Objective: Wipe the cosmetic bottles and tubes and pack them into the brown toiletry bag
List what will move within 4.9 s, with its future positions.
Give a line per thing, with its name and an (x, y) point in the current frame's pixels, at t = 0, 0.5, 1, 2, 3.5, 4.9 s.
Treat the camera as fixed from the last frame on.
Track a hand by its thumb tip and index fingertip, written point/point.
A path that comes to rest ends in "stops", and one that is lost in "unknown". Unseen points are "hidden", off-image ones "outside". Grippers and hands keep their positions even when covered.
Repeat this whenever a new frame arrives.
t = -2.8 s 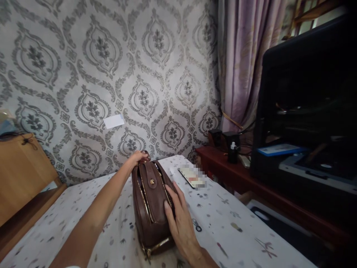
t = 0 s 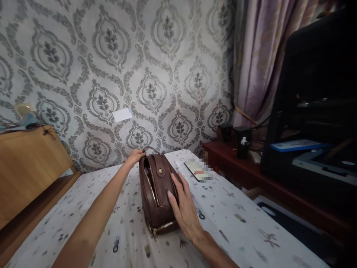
right hand: (170, 191)/(171, 174) (170, 192)/(170, 174) (170, 191)/(170, 174) (160, 202)/(153, 192) (160, 203)/(161, 183) (161, 201)/(155, 187)

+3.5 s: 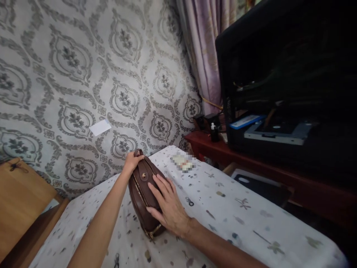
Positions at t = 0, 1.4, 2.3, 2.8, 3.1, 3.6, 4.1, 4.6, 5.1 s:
right hand: (150, 205)/(147, 185) (150, 202)/(142, 191) (150, 203)/(142, 194) (150, 205)/(143, 191) (150, 204)/(148, 185) (150, 204)/(147, 185) (150, 204)/(146, 186) (149, 205)/(140, 194) (148, 205)/(141, 194)

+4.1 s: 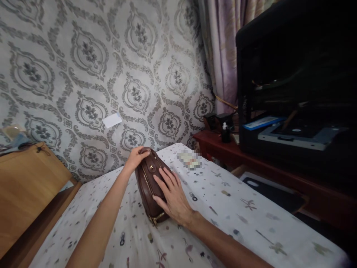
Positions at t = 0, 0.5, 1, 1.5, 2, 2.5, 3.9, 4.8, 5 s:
left hand: (151, 153)/(149, 154) (141, 159)/(138, 162) (140, 161)/(140, 163) (140, 164)/(141, 165) (152, 156)/(151, 155) (155, 155)/(152, 157) (158, 162)/(157, 164) (139, 166)/(139, 170) (139, 167)/(139, 172)
right hand: (156, 193)/(153, 177) (154, 194)/(147, 184) (154, 194)/(148, 183) (153, 196)/(147, 184) (157, 191)/(156, 178) (157, 192)/(155, 177) (155, 191)/(154, 177) (157, 200)/(149, 190) (157, 200)/(148, 190)

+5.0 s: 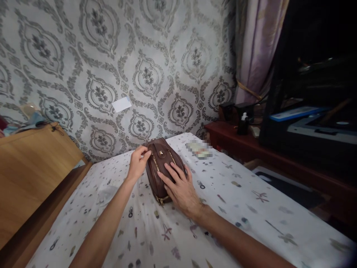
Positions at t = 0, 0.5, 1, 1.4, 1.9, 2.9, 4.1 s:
left hand: (150, 151)/(149, 156) (156, 152)/(155, 151) (168, 144)/(167, 148) (168, 146)/(168, 148) (169, 149)/(168, 151) (168, 145)/(167, 147) (169, 153)/(170, 149)
right hand: (166, 183)/(158, 173) (171, 182)/(165, 170) (174, 180)/(168, 168) (172, 179)/(168, 168) (172, 180)/(168, 169) (169, 183)/(168, 167) (178, 165)/(175, 153)

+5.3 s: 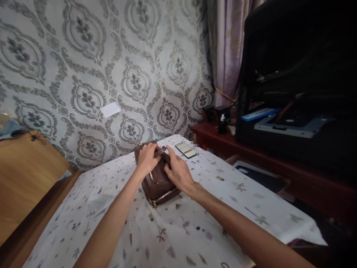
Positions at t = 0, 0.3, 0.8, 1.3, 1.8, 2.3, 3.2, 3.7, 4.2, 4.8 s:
left hand: (158, 156)/(160, 153) (158, 156)/(160, 152) (158, 156)/(160, 152) (159, 156)/(161, 152) (159, 148)/(158, 149) (160, 152)/(158, 154) (154, 154)/(155, 151) (143, 158)/(144, 160) (145, 159)/(145, 164) (148, 162)/(148, 166)
right hand: (168, 164)/(167, 146) (168, 164)/(165, 146) (171, 165)/(170, 150) (167, 176)/(170, 161) (169, 177)/(163, 165) (170, 178)/(167, 163) (170, 180)/(164, 169) (167, 183)/(157, 176) stops

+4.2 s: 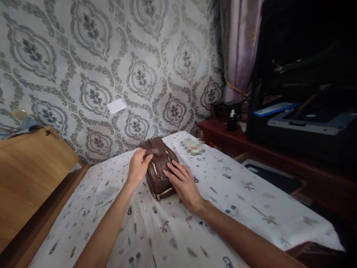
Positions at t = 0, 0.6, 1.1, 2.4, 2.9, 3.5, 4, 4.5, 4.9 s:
brown leather toiletry bag: (160, 167) (160, 167) (161, 169) (159, 165) (156, 165) (154, 166) (154, 166) (152, 168) (150, 168)
left hand: (150, 154)/(149, 159) (152, 157)/(152, 161) (151, 161)/(151, 160) (168, 188)/(174, 173) (169, 188)/(174, 174) (168, 189)/(174, 175) (170, 190)/(175, 176) (156, 184)/(161, 174) (157, 186)/(162, 176)
right hand: (172, 178)/(161, 171) (172, 179)/(161, 170) (167, 159)/(162, 154) (170, 148)/(166, 149) (169, 150)/(167, 154) (167, 153)/(169, 160) (168, 155)/(169, 158) (163, 158)/(171, 159) (157, 166)/(157, 157)

